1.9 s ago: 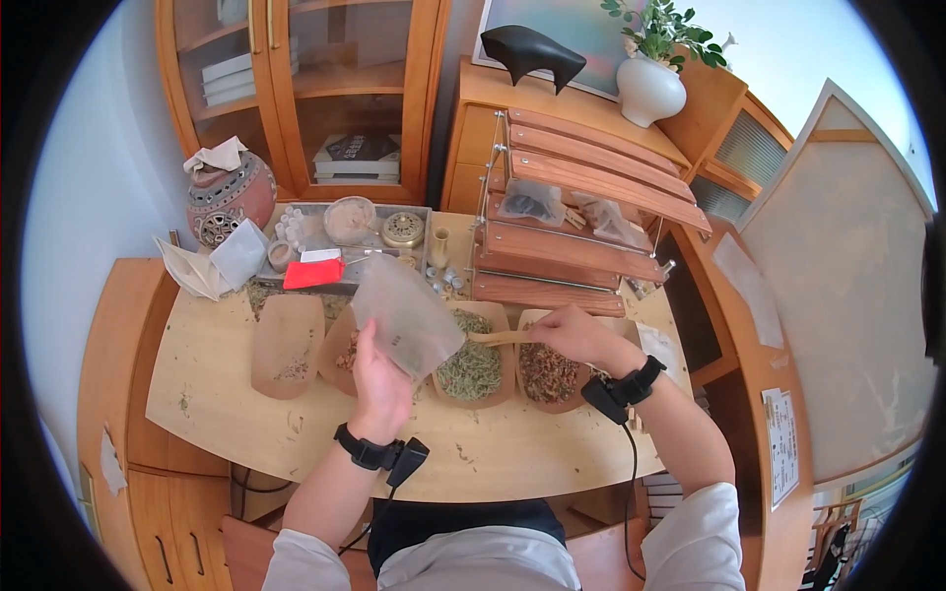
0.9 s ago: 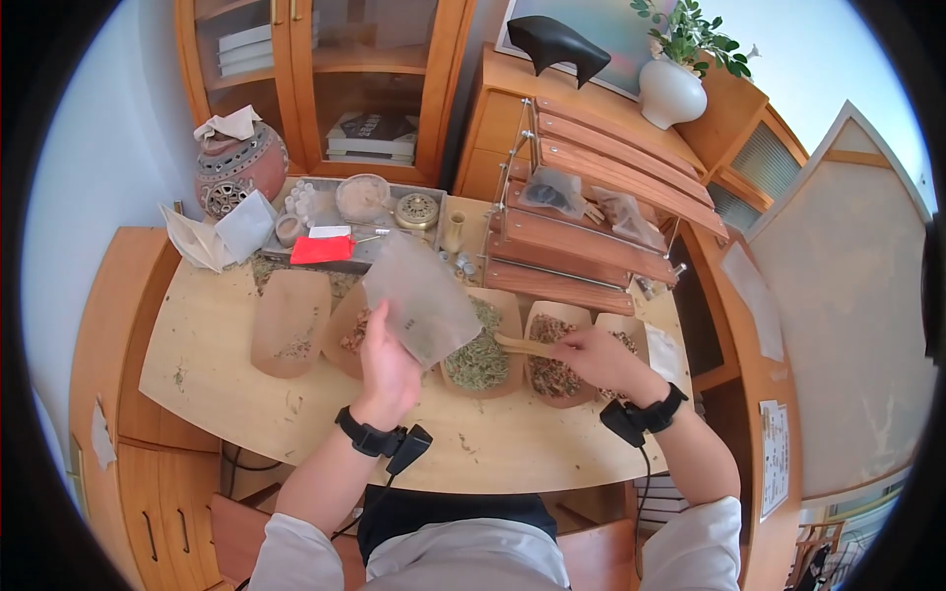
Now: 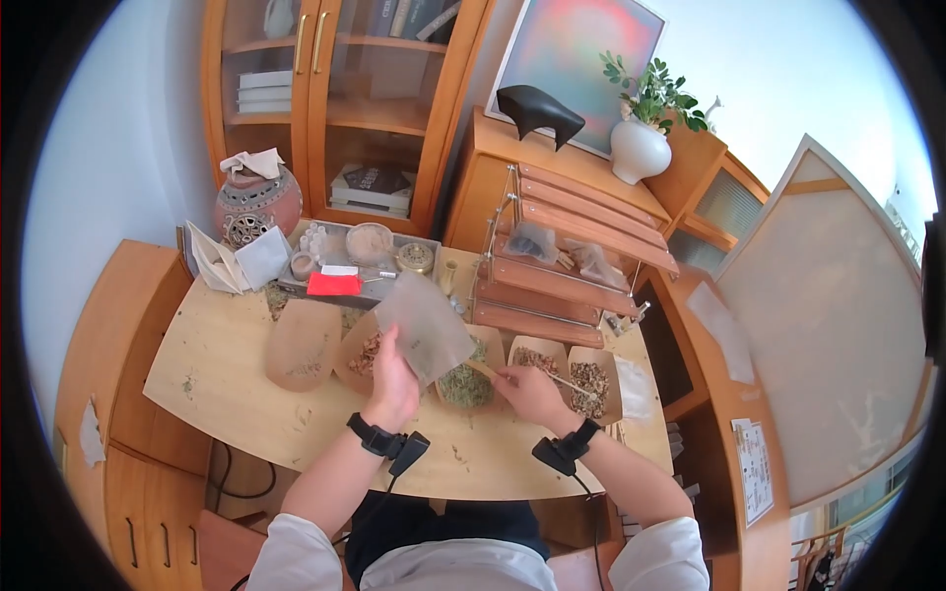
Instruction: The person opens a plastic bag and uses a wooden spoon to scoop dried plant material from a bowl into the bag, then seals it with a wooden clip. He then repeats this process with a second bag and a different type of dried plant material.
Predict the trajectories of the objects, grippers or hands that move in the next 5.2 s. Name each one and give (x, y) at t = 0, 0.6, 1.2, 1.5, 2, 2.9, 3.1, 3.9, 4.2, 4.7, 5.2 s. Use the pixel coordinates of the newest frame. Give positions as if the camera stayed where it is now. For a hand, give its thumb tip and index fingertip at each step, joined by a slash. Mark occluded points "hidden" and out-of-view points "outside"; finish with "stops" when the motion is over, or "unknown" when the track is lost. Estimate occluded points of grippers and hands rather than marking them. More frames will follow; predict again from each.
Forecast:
translucent sachet bag: (424, 327) (429, 330) (444, 337) (422, 325) (415, 322) (419, 322) (419, 323) (421, 322) (420, 323) (420, 324) (431, 329)
wooden tongs: (491, 372) (511, 353) (502, 337) (511, 351) (498, 363) (500, 353) (492, 361) (505, 366) (492, 370) (494, 366) (512, 323)
left hand: (393, 325)/(413, 314) (398, 325)/(415, 318) (416, 329)/(437, 324) (393, 323)/(415, 313) (386, 321)/(407, 312) (393, 321)/(411, 311) (392, 321)/(413, 311) (392, 319)/(414, 311) (394, 321)/(413, 310) (393, 321)/(411, 310) (404, 323)/(421, 316)
right hand: (496, 379)/(498, 378) (536, 366)/(525, 373) (524, 352)/(521, 346) (538, 362)/(535, 358) (514, 370)/(513, 365) (520, 354)/(518, 355) (510, 367)/(508, 365) (524, 369)/(524, 379) (507, 378)/(506, 374) (512, 376)/(510, 370) (541, 337)/(528, 337)

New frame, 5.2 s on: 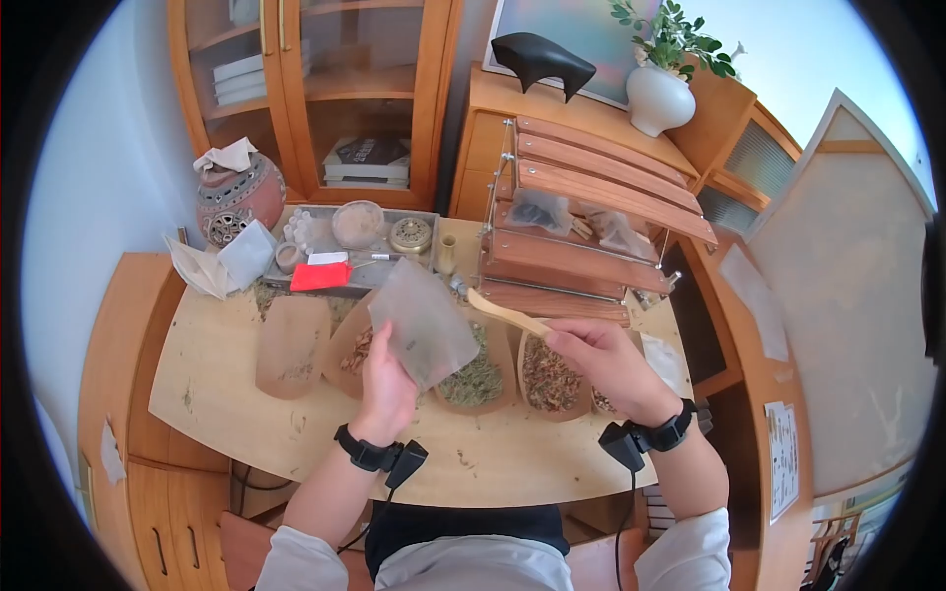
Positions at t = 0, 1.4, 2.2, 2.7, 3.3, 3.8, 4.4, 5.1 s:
translucent sachet bag: (423, 324) (411, 321) (421, 322) (413, 320) (403, 317) (402, 317) (409, 319) (412, 320)
wooden tongs: (514, 318) (490, 372) (526, 330) (507, 333) (487, 365) (491, 347) (510, 353) (507, 356)
right hand: (550, 336)/(536, 333) (508, 381)/(509, 378) (558, 352)/(549, 343) (544, 352)/(541, 339) (507, 378)/(506, 371) (510, 354)/(509, 344) (534, 356)/(534, 357) (531, 365)/(525, 363)

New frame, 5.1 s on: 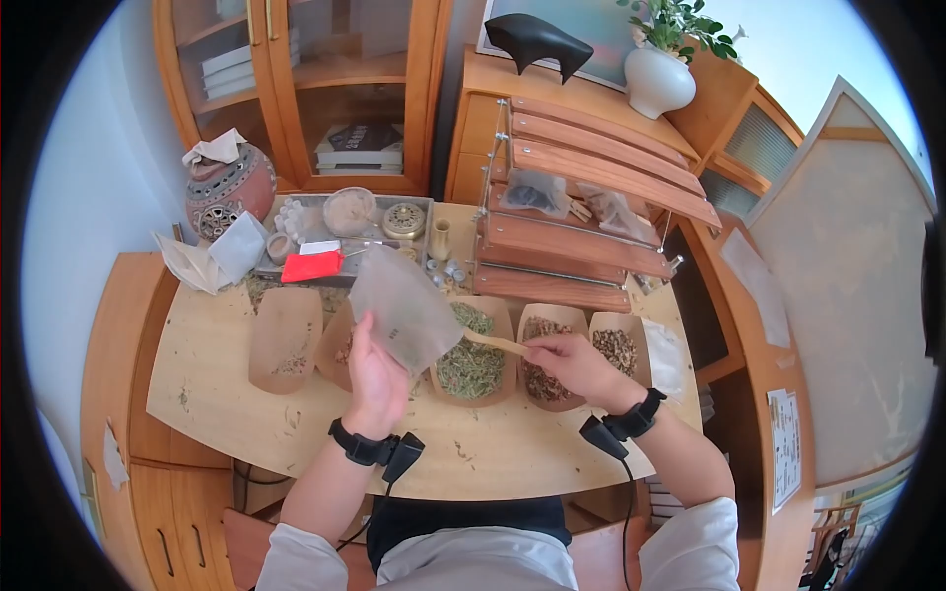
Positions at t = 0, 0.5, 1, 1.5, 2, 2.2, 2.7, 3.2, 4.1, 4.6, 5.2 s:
translucent sachet bag: (405, 309) (427, 315) (419, 312) (412, 310) (410, 311) (415, 312) (425, 315) (405, 308) stops
wooden tongs: (504, 344) (511, 292) (516, 321) (512, 362) (492, 361) (498, 352) (511, 300) (504, 324) (515, 331) (492, 350) (497, 348)
left hand: (368, 310)/(390, 291) (389, 312)/(415, 296) (382, 314)/(408, 297) (374, 312)/(400, 294) (373, 312)/(400, 294) unknown
right hand: (530, 353)/(523, 351) (543, 312)/(525, 314) (559, 342)/(552, 337) (539, 366)/(537, 375) (508, 369)/(507, 361) (516, 361)/(510, 360) (548, 322)/(530, 322) (547, 347)/(540, 339) (541, 340)/(539, 333) (517, 356)/(516, 351) (522, 359)/(520, 350)

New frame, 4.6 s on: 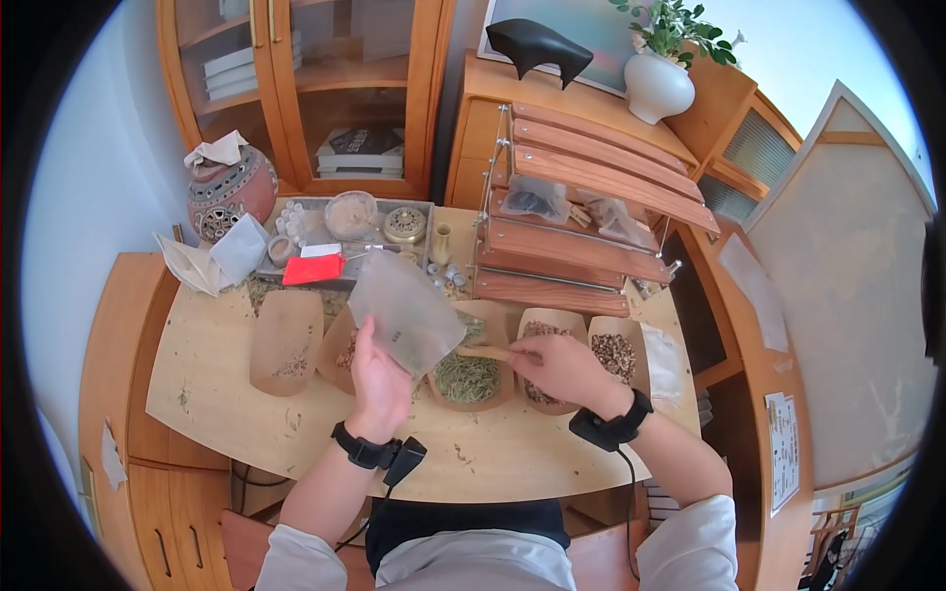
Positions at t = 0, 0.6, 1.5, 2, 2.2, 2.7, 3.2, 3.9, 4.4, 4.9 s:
translucent sachet bag: (405, 313) (405, 315) (423, 324) (335, 397) (340, 418) (347, 437) (331, 450) stops
wooden tongs: (494, 353) (498, 352) (566, 375) (535, 419) (535, 418) (496, 411) (443, 399) stops
paper tray of green dried herbs: (470, 358) (470, 358) (470, 358) (470, 358) (470, 358) (470, 358) (472, 335) (468, 348) (470, 350) (467, 356)
left hand: (367, 314)/(391, 296) (368, 315)/(393, 295) (381, 325)/(413, 304) (302, 411)/(330, 373) (309, 432)/(335, 393) (318, 448)/(341, 414) (298, 461)/(321, 427) stops
right hand: (518, 359)/(516, 354) (522, 363)/(520, 354) (565, 349)/(556, 334) (534, 374)/(536, 373) (532, 376)/(536, 372) (521, 379)/(527, 360) (423, 360)/(419, 337) (422, 412)/(408, 383) (425, 410)/(415, 391) (426, 426)/(414, 411)

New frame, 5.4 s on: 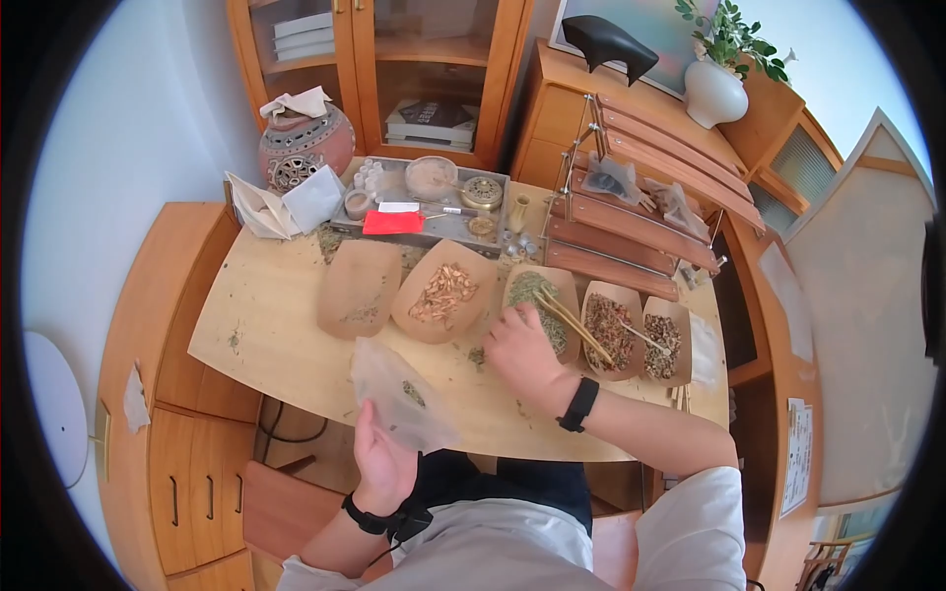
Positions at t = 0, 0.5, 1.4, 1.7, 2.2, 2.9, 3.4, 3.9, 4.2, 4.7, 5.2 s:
translucent sachet bag: (401, 394) hidden hidden (405, 393) (399, 393) (418, 371) (449, 373) (401, 366) (401, 368) (408, 367) (478, 376)
right hand: (500, 352)/(497, 345) (502, 356)/(501, 351) (487, 375)/(473, 359) (490, 365)/(481, 353) (479, 366)/(478, 364) (500, 326)/(498, 320) (488, 376)/(483, 363) (501, 354)/(505, 350) (483, 362)/(484, 361) (484, 359)/(485, 360) (539, 376)/(533, 366)

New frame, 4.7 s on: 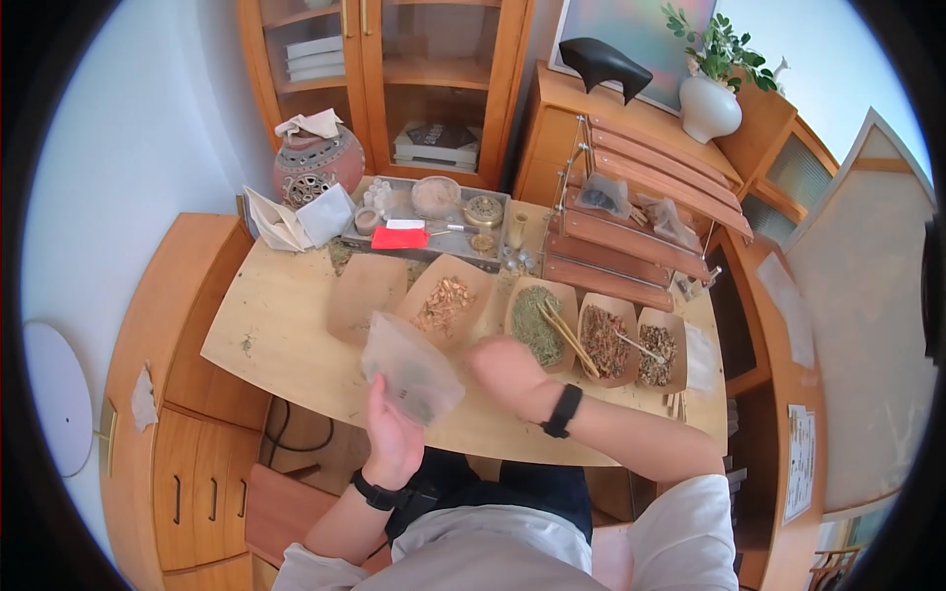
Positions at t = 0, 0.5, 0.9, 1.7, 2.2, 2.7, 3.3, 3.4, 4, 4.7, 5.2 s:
translucent sachet bag: (411, 369) (474, 377) (529, 319) (500, 267) (500, 277) (504, 281) (501, 280) (504, 286) (516, 295) (491, 279) (496, 280)
wooden tongs: (568, 335) (568, 335) (568, 335) (563, 329) (588, 340) (567, 339) (572, 328) (579, 322) (573, 303) (569, 316) (568, 323)
left hand: (377, 374)/(399, 351) (442, 377)/(477, 359) (512, 321)/(524, 302) (466, 257)/(493, 251) (469, 268)/(487, 262) (475, 274)/(493, 266) (470, 271)/(488, 267) (471, 272)/(491, 270) (482, 280)/(506, 277) (457, 272)/(476, 264) (462, 272)/(482, 262)
right hand: (483, 365)/(484, 366) (528, 373)/(522, 364) (618, 363)/(609, 363) (583, 356)/(591, 347) (615, 337)/(621, 342) (581, 340)/(585, 344) (592, 336)/(591, 336) (603, 332)/(601, 335) (611, 314)/(608, 321) (594, 315)/(596, 313) (589, 324)/(589, 322)

